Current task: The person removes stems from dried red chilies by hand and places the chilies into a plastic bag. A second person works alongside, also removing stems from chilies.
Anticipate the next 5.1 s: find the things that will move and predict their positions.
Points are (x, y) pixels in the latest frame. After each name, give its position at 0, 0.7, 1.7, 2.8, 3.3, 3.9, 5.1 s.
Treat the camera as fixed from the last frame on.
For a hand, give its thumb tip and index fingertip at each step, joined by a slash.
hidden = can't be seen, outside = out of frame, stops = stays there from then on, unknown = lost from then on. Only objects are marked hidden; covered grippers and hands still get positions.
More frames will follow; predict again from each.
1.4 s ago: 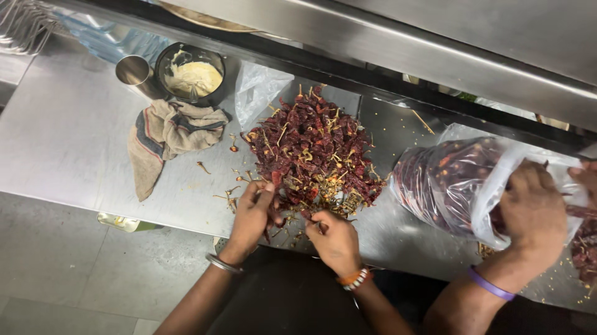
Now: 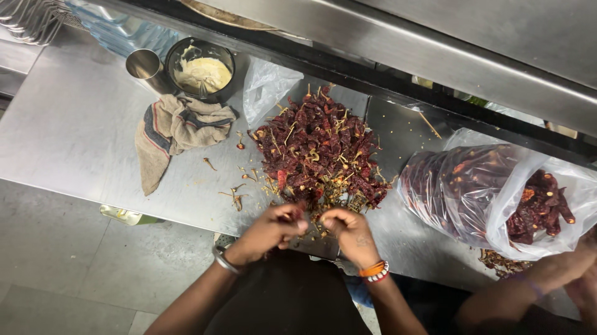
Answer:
handful of dried red chilies: (290, 217) (251, 206) (282, 213) (243, 201) (283, 222) (268, 215) (285, 203)
left hand: (306, 226)/(304, 227) (267, 196)/(259, 207) (299, 212)/(301, 211) (259, 203)/(258, 197) (302, 231)/(295, 225) (286, 217)/(285, 214) (301, 199)/(300, 202)
right hand: (323, 222)/(320, 219) (305, 213)/(295, 202) (306, 214)/(307, 205) (285, 219)/(289, 208) (304, 220)/(299, 218) (318, 209)/(309, 194) (308, 210)/(305, 205)

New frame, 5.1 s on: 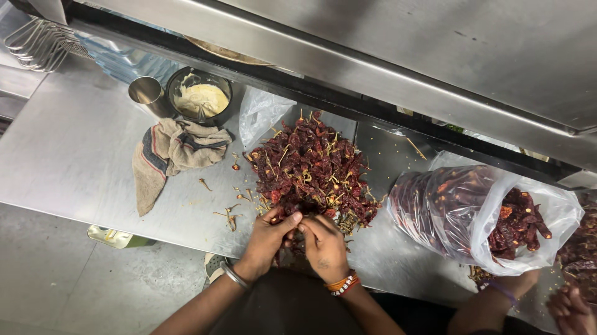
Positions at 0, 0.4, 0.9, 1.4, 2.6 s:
handful of dried red chilies: (283, 220) (285, 219) (284, 226) (273, 223) (290, 232)
left hand: (299, 216)/(297, 219) (305, 217)/(302, 225) (303, 223)/(301, 226) (287, 224)/(289, 220) (302, 233)/(307, 225)
right hand: (305, 226)/(303, 222) (311, 230)/(307, 227) (329, 227)/(327, 225) (308, 244)/(304, 234) (333, 217)/(339, 211)

